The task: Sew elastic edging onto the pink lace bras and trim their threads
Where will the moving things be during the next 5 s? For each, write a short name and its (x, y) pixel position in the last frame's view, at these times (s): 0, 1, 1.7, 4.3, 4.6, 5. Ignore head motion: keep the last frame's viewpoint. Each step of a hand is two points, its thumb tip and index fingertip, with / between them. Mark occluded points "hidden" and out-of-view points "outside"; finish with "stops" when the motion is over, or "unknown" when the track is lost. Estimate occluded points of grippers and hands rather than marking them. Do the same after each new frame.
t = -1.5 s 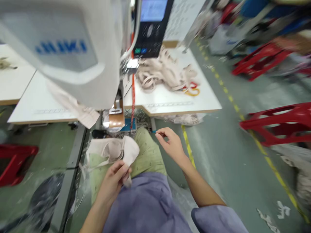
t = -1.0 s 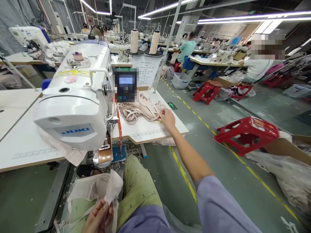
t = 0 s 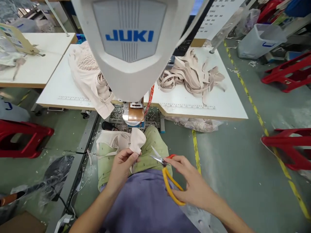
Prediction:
pink lace bra: (122, 141) (124, 140) (126, 140) (113, 143) (115, 139) (116, 139)
red and yellow scissors: (168, 172) (156, 165) (156, 165) (214, 109) stops
black thread snips on red cord: hidden hidden hidden (170, 146) (132, 153) (131, 152)
left hand: (137, 153)/(137, 155) (136, 154)/(137, 155) (135, 154)/(136, 154) (118, 140)/(118, 142) (120, 143)/(121, 145) (121, 143)/(122, 146)
right hand: (173, 186)/(162, 161) (154, 180)/(149, 153) (147, 173)/(146, 151) (167, 145)/(164, 146) (128, 153)/(126, 153) (128, 154)/(127, 156)

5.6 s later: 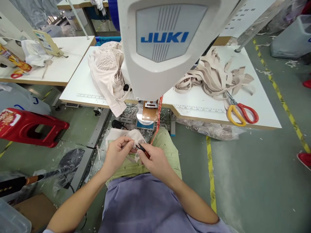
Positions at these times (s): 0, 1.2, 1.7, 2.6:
pink lace bra: (126, 137) (123, 140) (124, 143) (126, 143)
black thread snips on red cord: (143, 150) (159, 146) hidden hidden
left hand: (135, 142)/(134, 145) (137, 145)/(136, 148) (134, 147)/(133, 150) (142, 154)/(141, 159)
right hand: (140, 150)/(141, 156) (150, 150)/(154, 152) (161, 159)/(163, 149) (180, 151)/(178, 154)

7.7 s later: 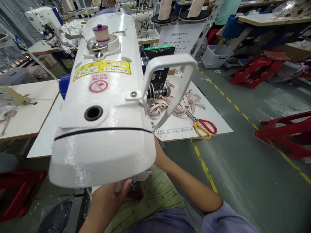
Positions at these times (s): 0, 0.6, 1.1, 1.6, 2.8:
pink lace bra: (138, 177) (117, 181) (117, 177) (136, 182) (142, 193)
left hand: (125, 180)/(122, 164) (127, 181)/(120, 162) (130, 187)/(124, 166) unknown
right hand: (135, 139)/(135, 141) (144, 153)/(143, 153) (138, 169)/(144, 163) (149, 173)/(148, 177) (155, 200)/(155, 204)

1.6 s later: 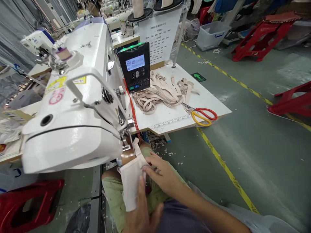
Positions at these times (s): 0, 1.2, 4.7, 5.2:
pink lace bra: (132, 176) (141, 185) (149, 176) (149, 176)
right hand: (144, 167)/(144, 170) (153, 190)/(154, 194) (109, 210)/(104, 195) (72, 222)/outside

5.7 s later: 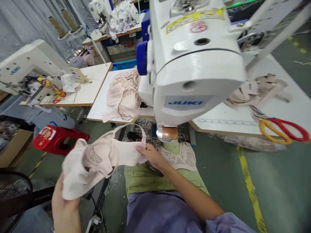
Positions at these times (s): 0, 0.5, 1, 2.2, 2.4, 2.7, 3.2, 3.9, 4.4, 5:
red and yellow scissors: (278, 128) (278, 128) (278, 128) (278, 128) (301, 122) (274, 127) (228, 184) (173, 172) (177, 172) (181, 175)
pink lace bra: (100, 161) (161, 173) (158, 165) (151, 156) (154, 157) (152, 152) (153, 149) (158, 150) (159, 151) (159, 154)
left hand: (82, 168)/(92, 166) (144, 161)/(149, 150) (150, 164)/(149, 170) (144, 157)/(148, 162) (144, 158)/(146, 162) (147, 155)/(147, 157) (151, 155)/(152, 157) (154, 158)/(156, 158) (155, 161)/(155, 160) (157, 164)/(157, 163)
right hand: (135, 148)/(134, 149) (150, 171)/(156, 173) (151, 164)/(149, 161) (219, 120)/(217, 113) (259, 114)/(253, 109) (270, 129)/(279, 122) (227, 191)/(222, 170) (175, 186)/(166, 160) (167, 173)/(163, 156) (170, 177)/(165, 159)

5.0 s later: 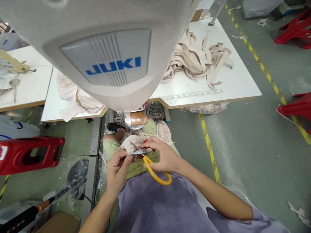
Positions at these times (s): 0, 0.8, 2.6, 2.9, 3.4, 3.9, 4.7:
red and yellow scissors: (153, 163) (158, 154) (232, 83) stops
black thread snips on red cord: hidden hidden hidden (145, 153) (136, 152) (136, 152) (135, 149)
pink lace bra: (132, 145) (132, 143) (124, 147) (126, 144) stops
left hand: (130, 157)/(131, 155) (125, 152)/(127, 154) (121, 149)/(119, 149) (122, 149)/(121, 148) (123, 148)/(122, 147) (125, 149)/(125, 149) (128, 152)/(129, 152)
right hand: (146, 164)/(139, 148) (152, 154)/(149, 143) unknown

